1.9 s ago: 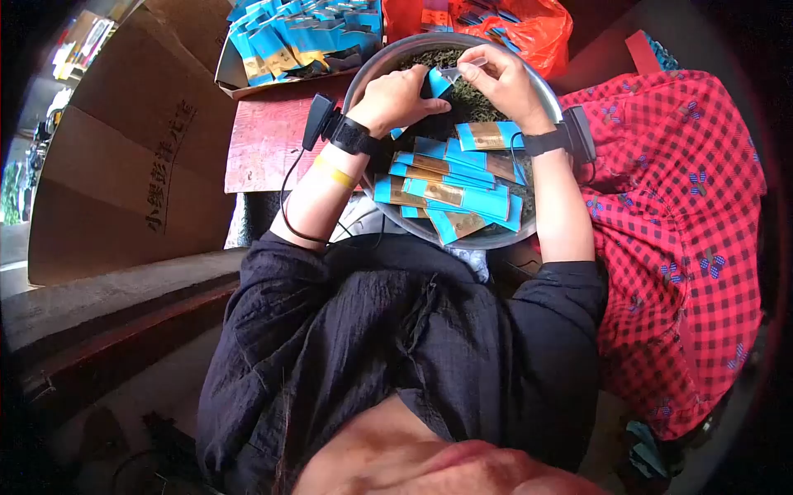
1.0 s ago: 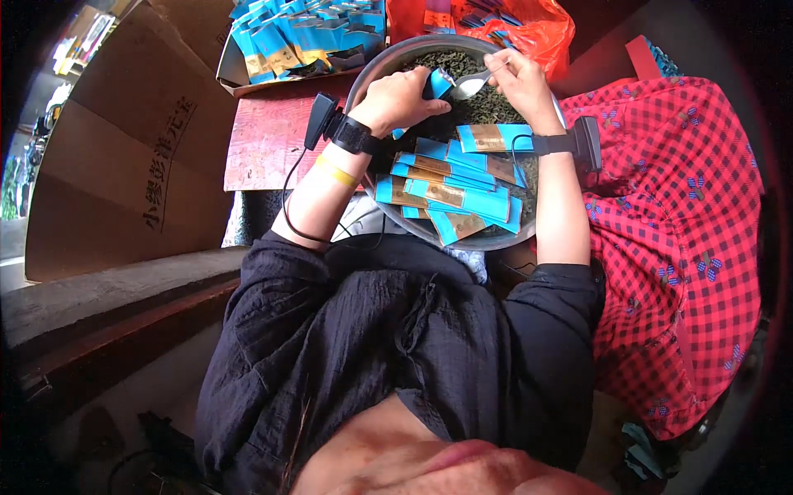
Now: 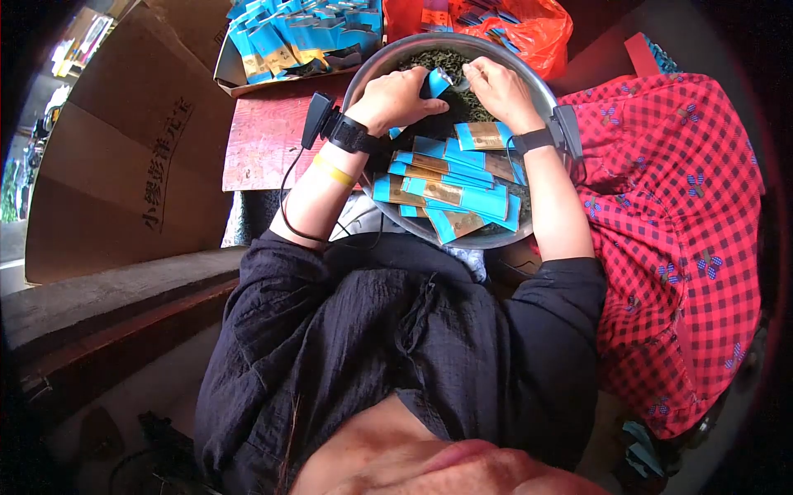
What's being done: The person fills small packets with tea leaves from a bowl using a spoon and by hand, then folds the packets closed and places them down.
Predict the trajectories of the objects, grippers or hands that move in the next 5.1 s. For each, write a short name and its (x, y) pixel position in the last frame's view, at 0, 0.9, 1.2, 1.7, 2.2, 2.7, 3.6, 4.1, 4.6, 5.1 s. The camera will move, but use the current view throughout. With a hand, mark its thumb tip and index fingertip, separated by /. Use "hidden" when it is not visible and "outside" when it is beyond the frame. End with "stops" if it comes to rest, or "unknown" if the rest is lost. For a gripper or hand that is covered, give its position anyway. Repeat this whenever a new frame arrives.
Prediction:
clear plastic spoon: (462, 83) (466, 69) (453, 78) (475, 67) (469, 85) (458, 71) (449, 67) (461, 62) (460, 89) (457, 93)
right hand: (467, 69)/(473, 72) (490, 47)/(483, 53) (454, 65)/(460, 61) (496, 49)/(499, 49) (477, 64)/(481, 66) (480, 51)/(474, 60) (472, 55)/(477, 54) (486, 49)/(491, 50) (477, 57)/(487, 60) (455, 75)/(462, 74)

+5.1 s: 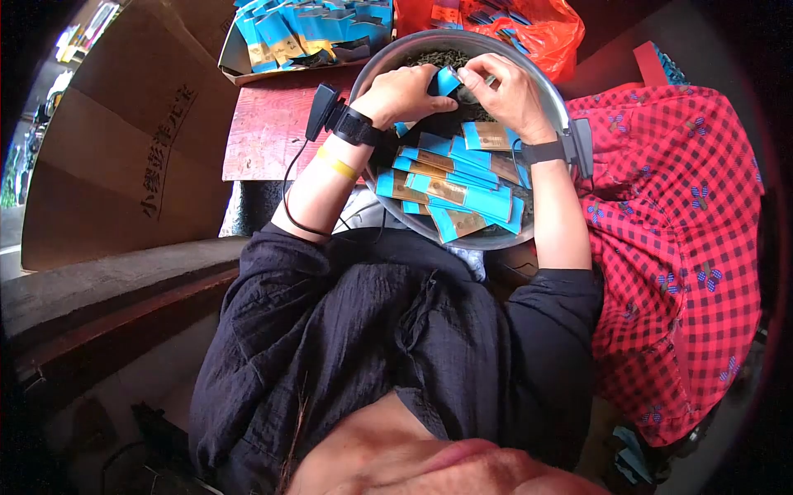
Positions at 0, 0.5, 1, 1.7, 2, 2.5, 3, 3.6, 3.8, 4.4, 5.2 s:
clear plastic spoon: (471, 93) hidden hidden (480, 78) (480, 78) (480, 78) (480, 78) (480, 78) (480, 78) (480, 78) (487, 97)
blue and gold packet: (439, 90) (439, 90) (442, 92) (443, 97) (444, 97) (451, 74) (446, 55) (457, 88) (428, 39) (350, 37) hidden
left hand: (455, 107)/(433, 84) (455, 108)/(432, 88) (455, 111)/(432, 91) (455, 118)/(439, 95) (456, 119)/(437, 97) (458, 64)/(454, 45) (437, 46)/(436, 42) (458, 65)/(453, 70) (413, 16)/(407, 31) (334, 26)/(335, 24) (389, 43)/(398, 23)
right hand: (465, 73)/(472, 72) (452, 86)/(456, 82) (451, 92)/(451, 86) (444, 104)/(446, 112) (445, 98)/(452, 114) (478, 60)/(468, 56) (479, 30)/(473, 23) (462, 52)/(464, 54) (485, 28)/(466, 28) (474, 40)/(461, 36) (490, 75)/(485, 68)

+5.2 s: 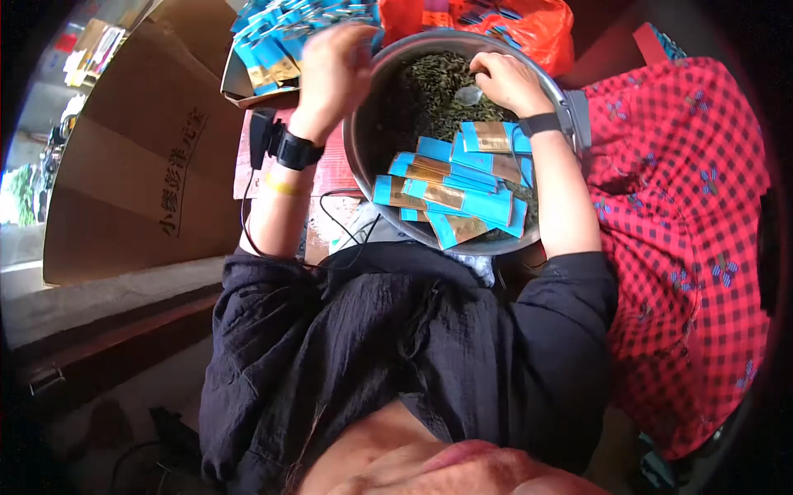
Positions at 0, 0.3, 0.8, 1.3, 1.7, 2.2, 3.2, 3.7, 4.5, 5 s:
clear plastic spoon: (471, 95) (473, 95) (477, 65) (480, 29) (472, 40) (463, 52) (486, 44) (486, 50) (463, 59) (483, 51)
blue and gold packet: (493, 137) (505, 138) (491, 107) (473, 65) (478, 83) (484, 95) (450, 66) stops
left hand: (371, 54)/(377, 33) (494, 159)/(490, 139) (472, 102)/(471, 91) (469, 42)/(453, 30) (479, 56)/(432, 3) (485, 118)/(484, 75) (462, 86)/(443, 47) (459, 87)/(444, 46) (459, 87)/(444, 59) (458, 86)/(445, 60)
right hand: (483, 74)/(477, 68) (491, 86)/(487, 79) (483, 71)/(484, 68) (483, 37)/(481, 45) (475, 49)/(474, 54) (475, 56)/(475, 66) (500, 45)/(501, 45) (503, 49)/(509, 47) (472, 55)/(466, 52) (503, 34)/(503, 35)

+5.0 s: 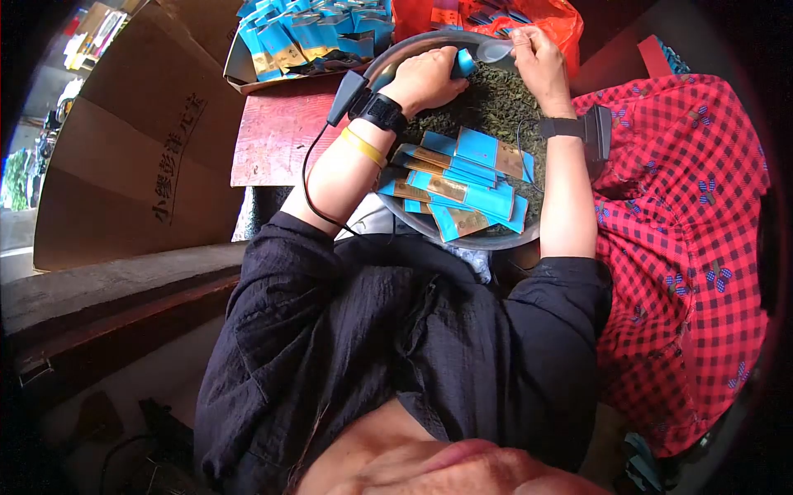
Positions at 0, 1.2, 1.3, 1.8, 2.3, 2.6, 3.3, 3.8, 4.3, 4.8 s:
clear plastic spoon: (498, 51) (484, 61) (476, 60) (478, 54) (486, 53) (490, 56) (488, 64) (487, 69) (484, 63) (481, 59)
right hand: (513, 36)/(512, 37) (490, 40)/(485, 46) (479, 46)/(478, 48) (486, 38)/(490, 36) (501, 31)/(501, 33) (505, 34)/(507, 35) (480, 76)/(472, 72) (495, 48)/(492, 58) (487, 43)/(485, 48) (479, 48)/(480, 46)

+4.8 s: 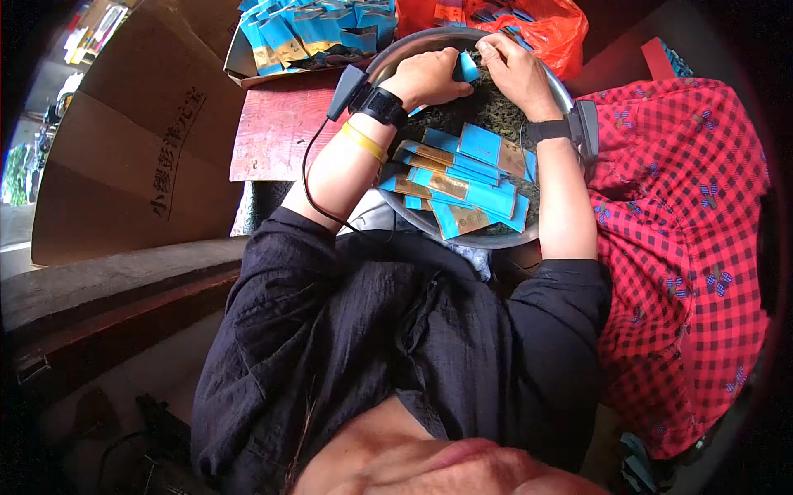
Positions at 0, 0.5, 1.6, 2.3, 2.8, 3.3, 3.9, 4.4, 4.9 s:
clear plastic spoon: (485, 56) (482, 51) hidden (500, 59) (485, 57) (484, 52) (481, 44) (501, 44) (504, 47)
left hand: (469, 89)/(450, 63) (470, 89)/(450, 61) (468, 90)/(449, 65) (469, 90)/(450, 64) (473, 83)/(459, 53) (478, 70)/(464, 33) (478, 79)/(457, 49) (477, 80)/(455, 53) (476, 81)/(455, 57)
right hand: (483, 45)/(484, 43) (493, 35)/(498, 34) (480, 68)/(478, 74) (515, 35)/(508, 44) (491, 38)/(485, 48) (476, 40)/(482, 35) (487, 33)/(493, 29) (522, 26)/(523, 27) (523, 31)/(524, 32)

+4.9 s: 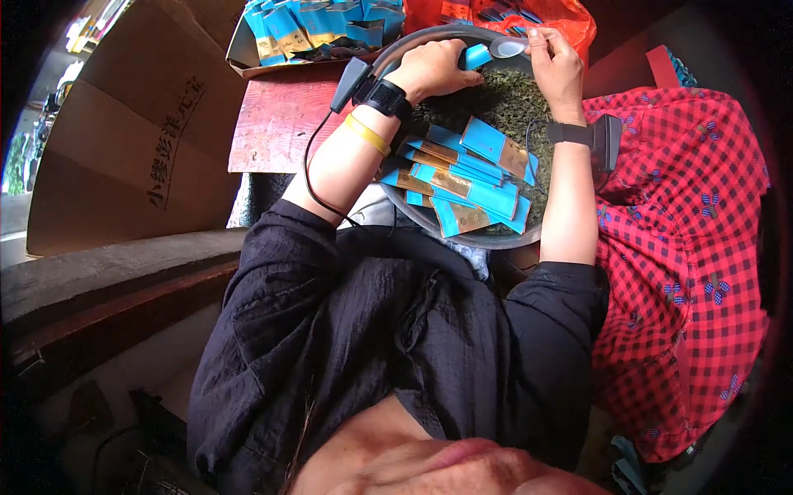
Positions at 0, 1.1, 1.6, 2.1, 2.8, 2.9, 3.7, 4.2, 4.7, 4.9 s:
clear plastic spoon: (512, 47) hidden hidden (489, 63) (504, 48) (501, 49) (494, 42) (489, 37) (497, 32) (500, 29)
left hand: (482, 80)/(461, 54) (480, 72)/(461, 48) (479, 75)/(462, 51) (479, 73)/(462, 50) (482, 78)/(461, 56) (481, 78)/(460, 54) (483, 77)/(467, 52) (487, 64)/(468, 40) (487, 64)/(473, 39) (487, 64)/(475, 38)
right hand: (532, 31)/(532, 32) (490, 76)/(480, 74) (479, 79)/(468, 82) (492, 52)/(484, 61) (530, 30)/(519, 35) (522, 30)/(510, 36) (488, 40)/(492, 38) (497, 31)/(503, 24) (518, 26)/(522, 21) (523, 25)/(527, 21)

